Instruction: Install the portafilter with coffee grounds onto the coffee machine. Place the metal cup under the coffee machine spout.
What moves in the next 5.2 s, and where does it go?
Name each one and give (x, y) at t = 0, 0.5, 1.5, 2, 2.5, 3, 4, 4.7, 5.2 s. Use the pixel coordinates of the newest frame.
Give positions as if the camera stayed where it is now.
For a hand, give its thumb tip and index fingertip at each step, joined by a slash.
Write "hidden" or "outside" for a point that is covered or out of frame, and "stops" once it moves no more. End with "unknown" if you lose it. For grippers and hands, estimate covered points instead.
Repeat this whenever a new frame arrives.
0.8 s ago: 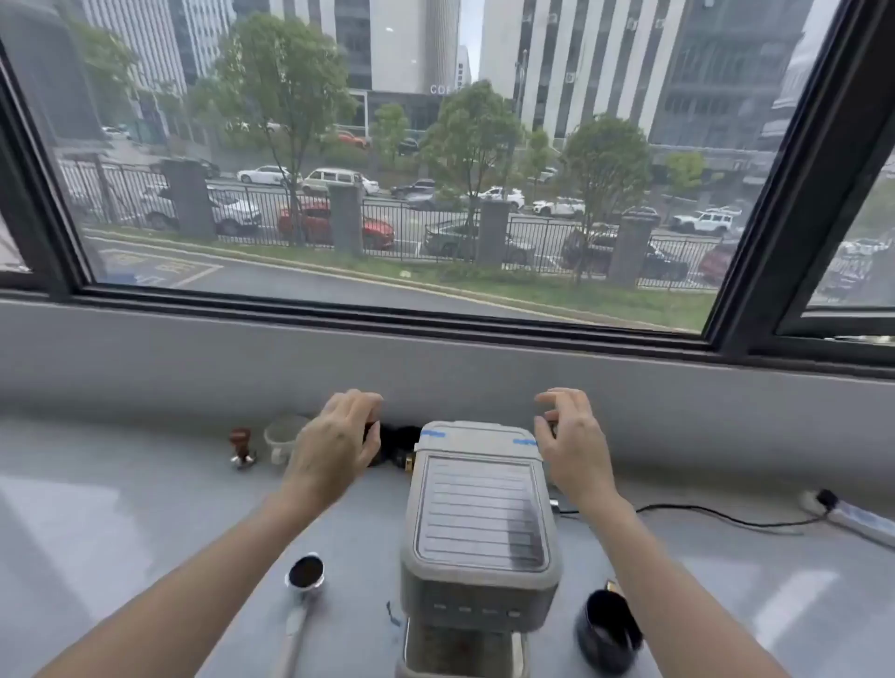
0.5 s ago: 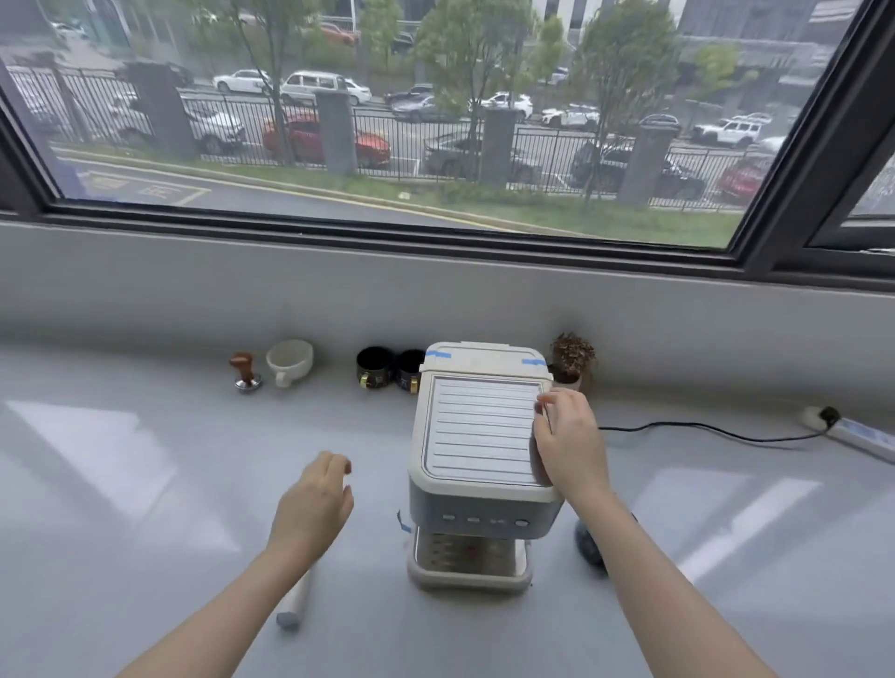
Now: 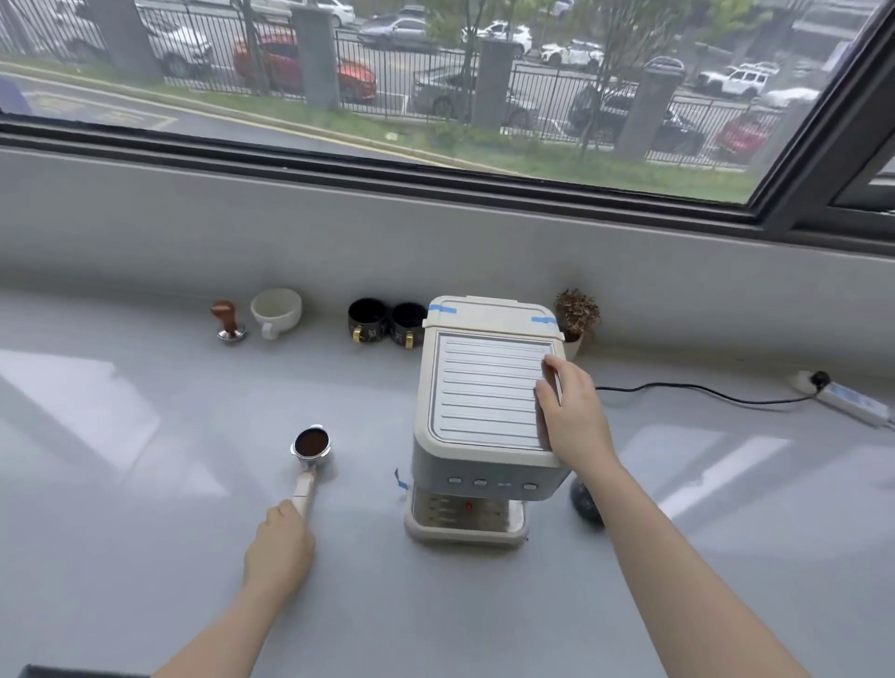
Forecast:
portafilter with cream handle: (305, 485) (350, 522) (420, 503) (408, 496) (460, 520) (478, 524) (478, 539) stops
black metal cup with gold handle: (586, 502) (586, 502) (586, 502) (586, 502) (586, 502) (586, 502) (586, 502) (586, 502) (637, 479)
left hand: (296, 543)/(287, 534) (323, 560)/(323, 554) (414, 508)/(405, 518) (407, 503)/(412, 498) (461, 547)/(455, 547) (494, 551)/(489, 568) (412, 455)/(416, 446) (429, 426)/(444, 400) (429, 422)/(443, 398)
right hand: (545, 378)/(548, 352) (545, 378)/(530, 359) (548, 378)/(531, 360) (547, 378)/(531, 361) (549, 379)/(531, 361) (565, 383)/(549, 359) (566, 380)/(550, 360) (640, 456)/(617, 437) (612, 468)/(613, 468)

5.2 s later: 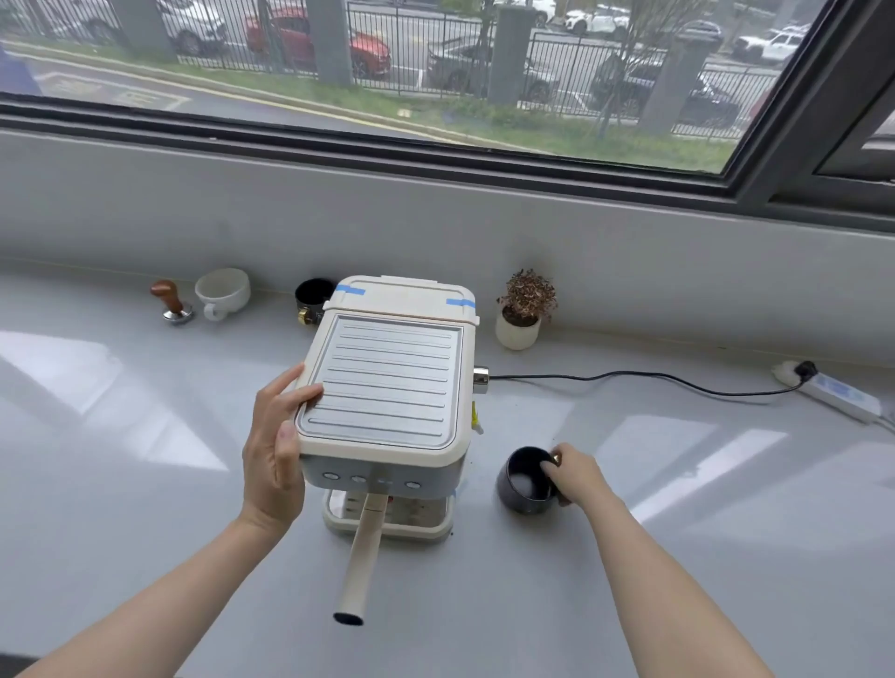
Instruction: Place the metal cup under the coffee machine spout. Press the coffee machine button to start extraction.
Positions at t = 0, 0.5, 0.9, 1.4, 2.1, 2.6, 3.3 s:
black metal cup with gold handle: (527, 481) (534, 488) (474, 519) (381, 518) (361, 515) stops
right hand: (547, 463)/(551, 463) (565, 495)/(567, 525) (516, 520)/(510, 554) (423, 496)/(429, 519) (471, 463)/(463, 470) (382, 481)/(430, 433) (394, 489)/(427, 437)

